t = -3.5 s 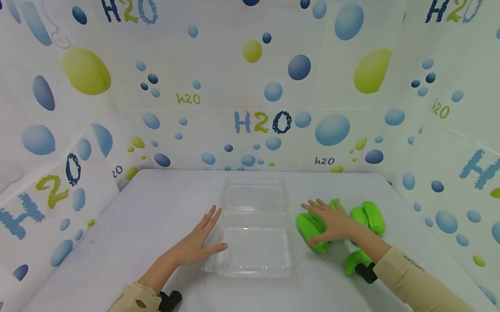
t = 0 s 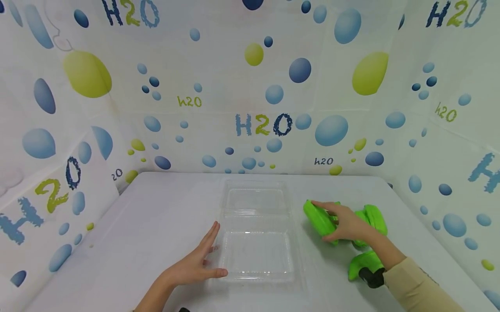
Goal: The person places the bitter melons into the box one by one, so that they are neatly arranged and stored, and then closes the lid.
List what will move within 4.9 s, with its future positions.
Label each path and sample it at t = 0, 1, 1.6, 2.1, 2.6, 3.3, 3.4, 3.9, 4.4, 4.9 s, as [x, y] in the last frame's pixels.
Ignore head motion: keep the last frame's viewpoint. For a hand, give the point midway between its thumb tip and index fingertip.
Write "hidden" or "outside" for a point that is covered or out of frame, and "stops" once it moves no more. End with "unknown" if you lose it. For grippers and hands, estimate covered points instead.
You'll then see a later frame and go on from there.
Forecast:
green bitter melon: [320, 220] [319, 212] [313, 208] [308, 207] [299, 209] [288, 211] [286, 212] [275, 216] [266, 220] [260, 224]
left hand: [217, 244] [220, 244] [221, 241] [223, 239] stops
right hand: [310, 221] [309, 211] [303, 207] [297, 205] [288, 207] [278, 208] [276, 209] [265, 213] [257, 216] [250, 221]

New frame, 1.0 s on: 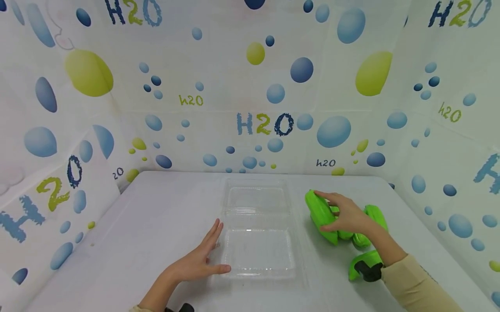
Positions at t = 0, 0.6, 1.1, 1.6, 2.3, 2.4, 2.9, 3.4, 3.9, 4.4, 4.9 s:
green bitter melon: [320, 211] [315, 208] [309, 207] [300, 209] [290, 211] [288, 211] [276, 215] [268, 220] [261, 224] [255, 228] [250, 232]
right hand: [311, 210] [304, 207] [298, 205] [289, 207] [279, 208] [277, 208] [266, 212] [258, 216] [251, 221] [245, 225] [240, 228]

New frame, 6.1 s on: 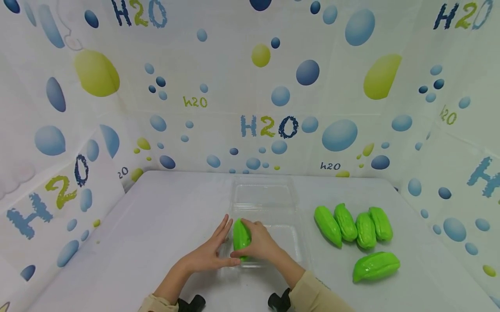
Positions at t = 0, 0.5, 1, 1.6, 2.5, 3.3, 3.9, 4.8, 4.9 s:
right hand: [230, 236] [227, 236] [228, 236] [234, 229] [252, 216] [269, 214] [284, 211] [304, 213] [306, 214]

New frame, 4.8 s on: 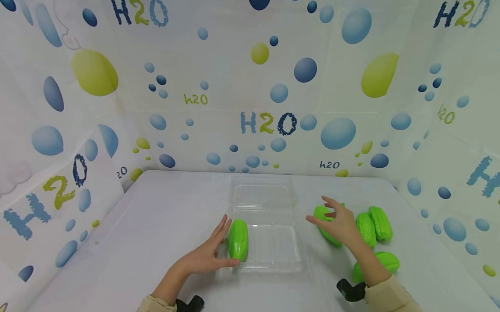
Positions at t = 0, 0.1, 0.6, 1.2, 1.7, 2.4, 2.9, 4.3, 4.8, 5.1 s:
green bitter melon: [327, 226] [327, 226] [327, 226] [327, 226] [327, 226] [326, 226] [326, 224] [324, 213] [321, 208] [315, 208]
right hand: [309, 206] [310, 207] [314, 210] [317, 214] [316, 214] [317, 218] [318, 222] [318, 211] [314, 207] [309, 208]

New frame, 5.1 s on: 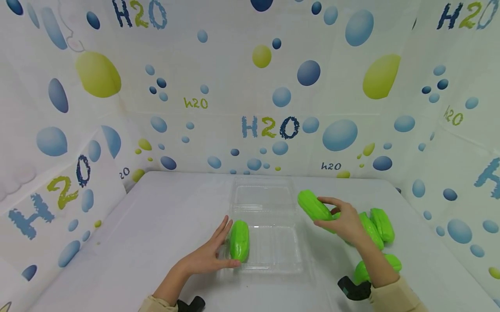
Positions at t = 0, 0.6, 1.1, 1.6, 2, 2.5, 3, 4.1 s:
green bitter melon: [316, 210] [300, 214] [287, 217] [280, 221] [274, 224] [271, 226] stops
right hand: [310, 210] [295, 216] [284, 219] [276, 222] [271, 225] [267, 227] [265, 230] [268, 226]

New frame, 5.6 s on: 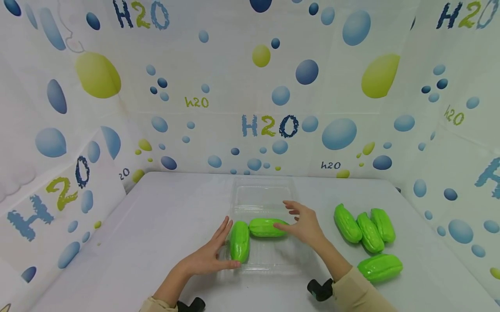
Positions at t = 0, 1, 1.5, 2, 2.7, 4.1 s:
right hand: [272, 214] [290, 205] [304, 204] [315, 206] [334, 212] [356, 226]

